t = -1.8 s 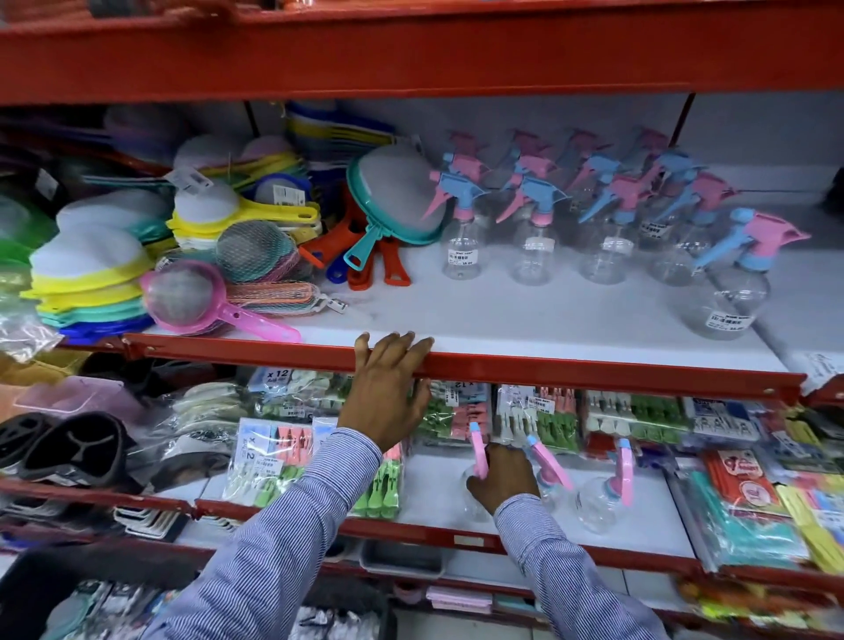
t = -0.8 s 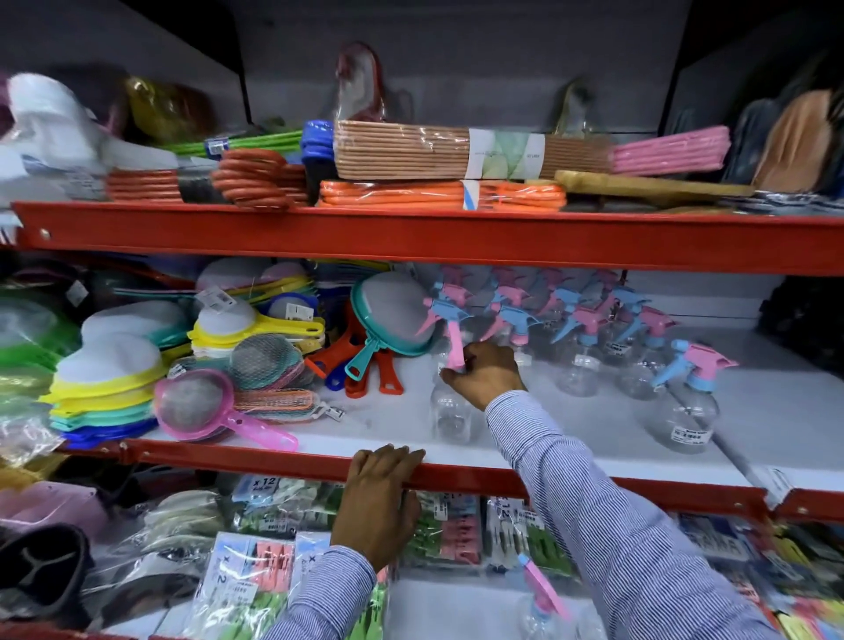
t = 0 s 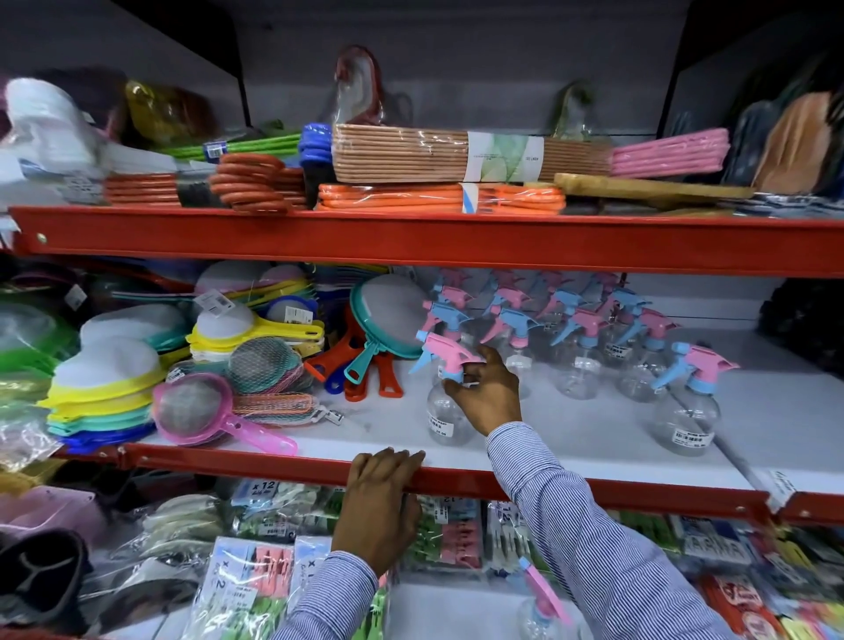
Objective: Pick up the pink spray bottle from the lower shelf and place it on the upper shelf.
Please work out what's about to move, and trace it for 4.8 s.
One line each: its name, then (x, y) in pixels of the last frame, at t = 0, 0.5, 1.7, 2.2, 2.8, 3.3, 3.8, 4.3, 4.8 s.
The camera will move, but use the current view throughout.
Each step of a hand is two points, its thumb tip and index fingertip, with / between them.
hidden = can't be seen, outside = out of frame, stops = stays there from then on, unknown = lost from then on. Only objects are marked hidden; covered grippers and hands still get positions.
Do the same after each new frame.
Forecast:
clear spray bottle with pink and blue trigger: (542, 612) (542, 612) (573, 543) (541, 394) (531, 396) stops
clear spray bottle with pink and blue trigger: (606, 632) (606, 632) (606, 632) (606, 632) (606, 632) (606, 632) (606, 632) (611, 623) (661, 564)
left hand: (412, 504)/(423, 457) (413, 501)/(419, 452) (463, 512)/(460, 466) (463, 513)/(464, 467) (461, 509)/(464, 465) (462, 508)/(465, 465) (486, 507)/(471, 458) (532, 512)/(530, 469) (529, 515)/(528, 470)
right hand: (444, 382)/(474, 348) (461, 393)/(489, 355) (575, 531)/(593, 522) (536, 381)/(549, 374) (523, 386)/(541, 364) (529, 385)/(557, 353) (637, 464)/(642, 452) (599, 626)/(618, 605) (671, 565)/(689, 551)

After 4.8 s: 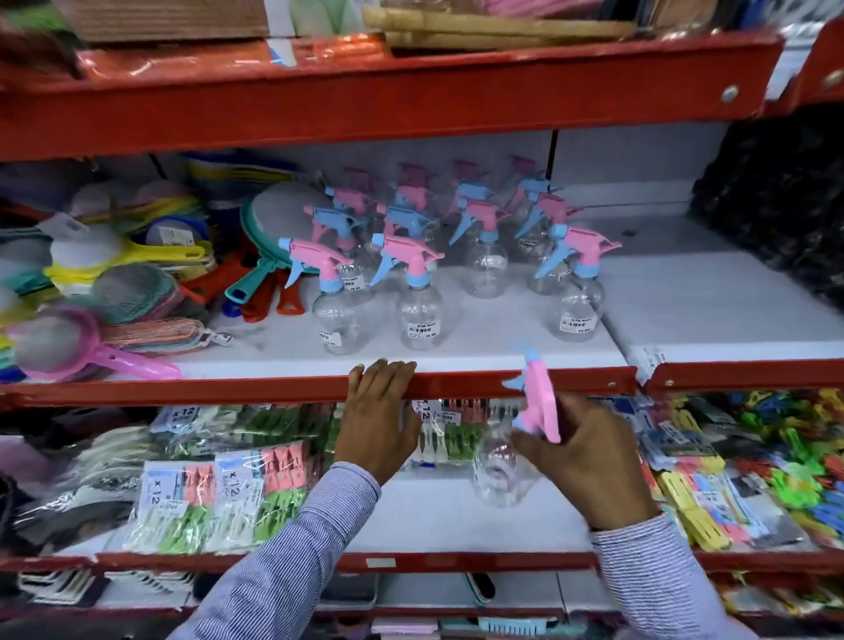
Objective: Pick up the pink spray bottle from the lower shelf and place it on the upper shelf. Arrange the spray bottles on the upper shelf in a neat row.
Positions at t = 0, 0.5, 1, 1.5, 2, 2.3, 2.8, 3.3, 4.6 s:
clear spray bottle with pink and blue trigger: (517, 438) (496, 281) (492, 287) (492, 291) stops
left hand: (410, 409)/(409, 368) (408, 413)/(413, 369) (408, 411)/(413, 366) (408, 413)/(413, 368) (408, 412)/(412, 366) (416, 407)/(412, 360) (497, 343)/(474, 324) (494, 328)/(492, 319) (417, 328)/(412, 314)
right hand: (512, 438)/(528, 424) (484, 269)/(502, 250) (488, 276)/(511, 250) (491, 273)/(531, 233) (490, 277)/(544, 230) (523, 304)/(535, 275) (517, 338)/(531, 312) (520, 327)/(518, 309) (436, 335)/(431, 319)

